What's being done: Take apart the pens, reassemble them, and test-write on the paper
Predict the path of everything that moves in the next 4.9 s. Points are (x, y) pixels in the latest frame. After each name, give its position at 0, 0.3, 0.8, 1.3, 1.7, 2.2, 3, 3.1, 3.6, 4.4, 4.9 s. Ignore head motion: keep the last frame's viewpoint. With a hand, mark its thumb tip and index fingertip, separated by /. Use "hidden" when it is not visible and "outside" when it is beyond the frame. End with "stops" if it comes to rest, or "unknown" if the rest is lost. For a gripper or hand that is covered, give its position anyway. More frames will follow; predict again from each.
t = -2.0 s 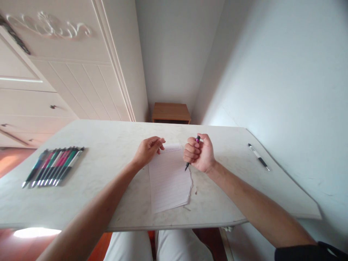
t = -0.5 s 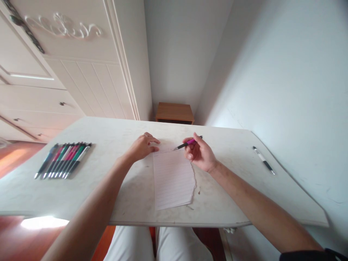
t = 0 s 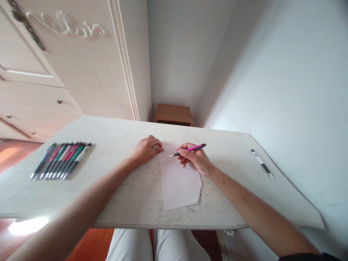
purple pen with black grip: (189, 150) (184, 147) (180, 148) (180, 148) (179, 148) (181, 150) (180, 149) (180, 150) (183, 146) stops
right hand: (180, 151)/(179, 151) (170, 152)/(173, 151) (168, 152)/(169, 152) (168, 152)/(169, 154) (168, 152)/(169, 154) (169, 155)/(169, 156) (168, 154)/(169, 155) (168, 154)/(169, 155) (171, 151)/(171, 153) stops

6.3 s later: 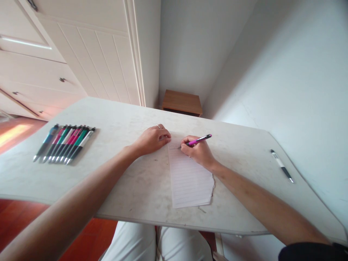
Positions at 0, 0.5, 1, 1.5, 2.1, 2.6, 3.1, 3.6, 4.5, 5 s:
purple pen with black grip: (195, 142) (197, 141) (195, 142) (198, 139) (198, 139) (201, 137) (202, 134) (193, 136) (189, 139) (197, 142)
right hand: (182, 146)/(182, 149) (183, 145)/(183, 146) (182, 146)/(183, 149) (185, 143)/(184, 145) (185, 143)/(185, 145) (189, 134)/(183, 139) (196, 130)/(192, 126) (190, 136)/(195, 121) (186, 141)/(192, 120) (190, 137)/(185, 131)

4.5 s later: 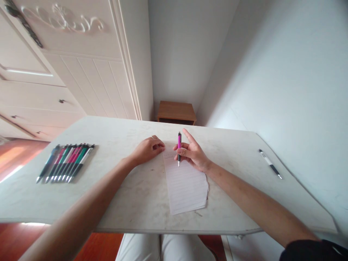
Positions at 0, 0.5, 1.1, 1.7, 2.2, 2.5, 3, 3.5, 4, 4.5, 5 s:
purple pen with black grip: (179, 148) (184, 150) (210, 148) (262, 159) (266, 158) (265, 160) (265, 164) stops
white pen with black grip: (82, 162) (82, 162) (82, 162) (82, 162) (82, 162) (82, 162) (82, 162) (82, 162) (86, 159) (89, 155) (139, 149)
left hand: (163, 148)/(164, 149) (164, 148)/(163, 148) (164, 147)/(163, 148) (164, 147)/(163, 147) (164, 147)/(163, 147) (164, 147)/(163, 147) (163, 148)/(163, 149) (158, 148)/(161, 149) (97, 152)/(100, 148) (84, 159)/(90, 154) (138, 145)/(133, 139)
right hand: (178, 150)/(183, 129) (180, 146)/(177, 141) (204, 144)/(205, 145) (259, 158)/(258, 160) (262, 155)/(261, 156) (255, 151)/(251, 152) (191, 148)/(189, 150) (181, 149)/(180, 149) stops

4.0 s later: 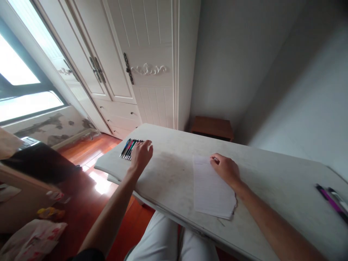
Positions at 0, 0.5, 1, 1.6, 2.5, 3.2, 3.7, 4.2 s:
white pen with black grip: (143, 148) (145, 147) (177, 148) (202, 150) (208, 149) (208, 150) (206, 151) (209, 147)
left hand: (151, 146)/(152, 144) (143, 148)/(146, 146) (178, 145)/(174, 141) (200, 150)/(196, 147) (201, 149)/(199, 146) (198, 147)/(193, 155) (196, 144)/(188, 154) (201, 149)/(198, 144)
right hand: (213, 159)/(211, 159) (213, 159)/(210, 159) (212, 159)/(210, 159) (219, 149)/(211, 155) (224, 148)/(223, 157) (223, 148)/(224, 159) (222, 149)/(223, 160) (226, 146)/(226, 157)

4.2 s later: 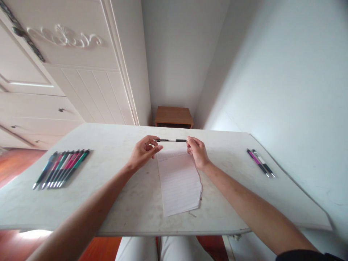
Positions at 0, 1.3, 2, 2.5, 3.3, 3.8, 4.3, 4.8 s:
white pen with black grip: (172, 141) (170, 143) (170, 143) (170, 144) (164, 139) (165, 142) stops
left hand: (163, 146)/(159, 140) (161, 145)/(157, 141) (157, 142)/(158, 150) (158, 141)/(156, 153) (153, 138)/(151, 149) stops
right hand: (187, 137)/(189, 147) (186, 138)/(188, 148) (186, 138)/(187, 148) (186, 138)/(187, 148) (191, 138)/(189, 138) (196, 143)/(191, 143) (196, 143)/(190, 140) (193, 137)/(189, 135)

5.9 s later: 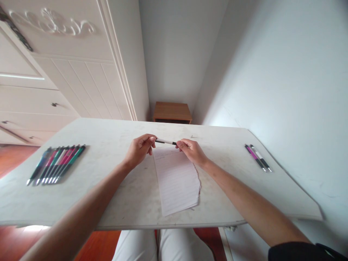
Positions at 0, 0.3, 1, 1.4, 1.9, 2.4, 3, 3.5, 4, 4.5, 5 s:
left hand: (155, 137)/(156, 141) (161, 143)/(159, 135) (155, 143)/(160, 142) (157, 142)/(158, 145) (158, 139)/(155, 150) (161, 143)/(158, 137) (160, 142)/(156, 135) (154, 136)/(155, 143) (155, 137)/(153, 149) (157, 141)/(156, 141) (157, 139)/(156, 138)

